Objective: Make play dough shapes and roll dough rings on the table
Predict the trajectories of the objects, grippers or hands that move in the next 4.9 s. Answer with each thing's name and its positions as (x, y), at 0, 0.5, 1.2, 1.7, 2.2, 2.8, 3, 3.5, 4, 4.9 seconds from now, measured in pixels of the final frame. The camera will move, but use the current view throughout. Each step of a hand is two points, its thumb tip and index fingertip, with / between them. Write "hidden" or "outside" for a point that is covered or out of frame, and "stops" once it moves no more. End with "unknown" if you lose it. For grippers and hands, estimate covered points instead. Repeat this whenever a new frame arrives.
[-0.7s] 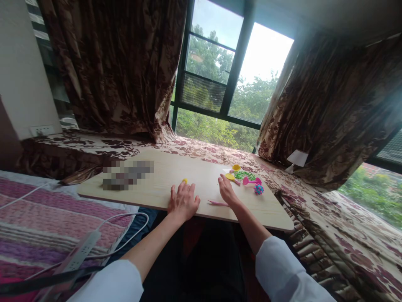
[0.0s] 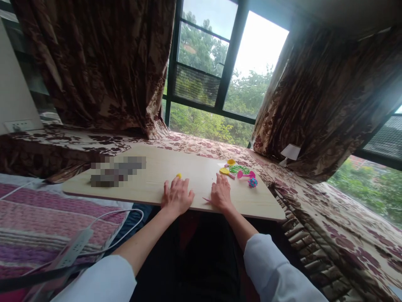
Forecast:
pink play dough rope: (210, 201) (208, 201) (207, 202) (207, 197) (208, 202) (208, 206) (206, 199) (210, 194) (220, 202) (219, 198)
right hand: (215, 184)/(218, 174) (213, 181)/(213, 171) (212, 185)/(208, 172) (214, 181)/(212, 168) (215, 187)/(213, 174) (214, 187)/(212, 175) (213, 181)/(211, 170) (221, 167)/(221, 157) (201, 183)/(204, 173) (204, 179)/(208, 171)

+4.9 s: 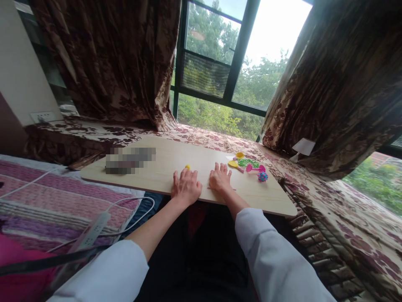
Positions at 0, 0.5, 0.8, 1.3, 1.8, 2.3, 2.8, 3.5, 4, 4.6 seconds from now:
pink play dough rope: (229, 190) (232, 194) (215, 185) (224, 183) (227, 189) (217, 186) (215, 185) (214, 185) (217, 186) (232, 192)
left hand: (199, 181)/(200, 172) (200, 181)/(200, 172) (199, 178)/(199, 172) (216, 181)/(216, 183) (216, 186)/(218, 188) (216, 186)/(218, 186) (212, 180)/(215, 176) (210, 177)/(213, 173) (216, 184)/(217, 183) (238, 179)/(231, 171)
right hand: (214, 170)/(218, 163) (214, 176)/(217, 166) (218, 159)/(219, 152) (236, 184)/(234, 183) (245, 176)/(239, 171) (223, 176)/(226, 163) (221, 172)/(226, 162) (222, 170)/(224, 161) (224, 170)/(224, 160) (257, 183)/(256, 172)

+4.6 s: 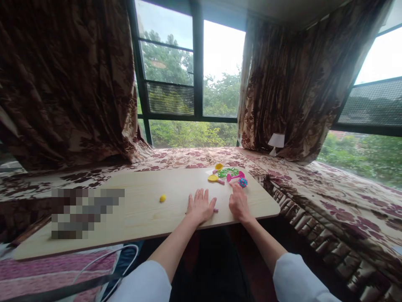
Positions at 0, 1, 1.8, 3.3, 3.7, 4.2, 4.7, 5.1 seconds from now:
pink play dough rope: (212, 211) (214, 215) (204, 206) (200, 219) (199, 214) (206, 216) stops
left hand: (214, 195)/(208, 188) (218, 207)/(210, 196) (197, 183)/(198, 175) (197, 242)/(196, 217) (198, 235)/(195, 210) (209, 240)/(208, 213) (207, 238)/(207, 211) (202, 236)/(205, 211)
right hand: (234, 193)/(231, 182) (231, 192)/(233, 183) (230, 192)/(232, 183) (208, 243)/(207, 218) (206, 242)/(207, 211) (214, 232)/(210, 212) (216, 240)/(211, 214) (218, 237)/(212, 213)

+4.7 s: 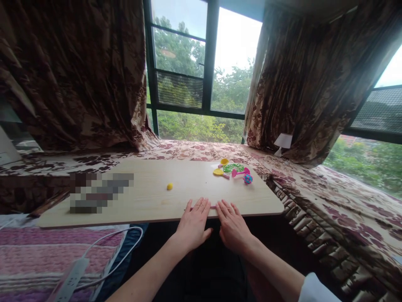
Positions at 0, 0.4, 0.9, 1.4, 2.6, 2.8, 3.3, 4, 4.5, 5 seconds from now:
pink play dough rope: (212, 207) (212, 206) (211, 205) (212, 205) (211, 203) (212, 207) (205, 203) (203, 206) (202, 206) (205, 201)
left hand: (212, 228)/(212, 203) (206, 225)/(210, 202) (205, 225)/(209, 201) (204, 224)/(210, 201) (202, 223)/(207, 199) (199, 233)/(208, 206) (197, 226)/(204, 199) (188, 228)/(198, 206) (185, 228)/(196, 205) (189, 219)/(197, 196)
right hand: (221, 231)/(216, 206) (222, 228)/(217, 205) (225, 224)/(216, 203) (226, 223)/(217, 202) (226, 220)/(218, 199) (229, 227)/(219, 205) (213, 226)/(208, 199) (215, 232)/(209, 203) (215, 230)/(211, 202) (220, 220)/(215, 195)

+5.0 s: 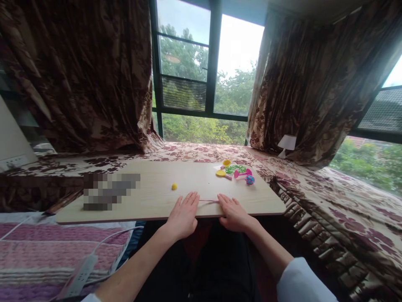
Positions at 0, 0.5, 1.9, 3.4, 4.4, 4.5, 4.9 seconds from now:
pink play dough rope: (208, 200) (216, 203) (214, 203) stops
left hand: (193, 218)/(201, 196) (215, 223)/(216, 201) (209, 229)/(214, 205) (208, 227)/(216, 207) (209, 219)/(215, 206) stops
right hand: (223, 220)/(218, 196) (234, 223)/(225, 201) (240, 225)/(229, 204) (233, 219)/(224, 207) (226, 217)/(218, 205) stops

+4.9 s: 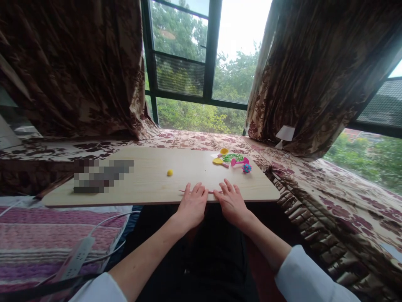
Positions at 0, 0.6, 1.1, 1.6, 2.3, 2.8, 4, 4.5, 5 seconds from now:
left hand: (202, 205)/(209, 192) (200, 207)/(210, 194) (200, 205)/(209, 193) (199, 202)/(209, 192) (197, 203)/(207, 192) (196, 203)/(206, 190) (194, 207)/(203, 192) (193, 209)/(203, 193) (194, 203)/(202, 188)
right hand: (222, 201)/(216, 192) (232, 200)/(223, 188) (227, 200)/(221, 192) (234, 195)/(226, 187) (230, 198)/(224, 191) (235, 195)/(227, 184) (212, 196)/(207, 192) (213, 198)/(207, 192) (211, 195)/(205, 188)

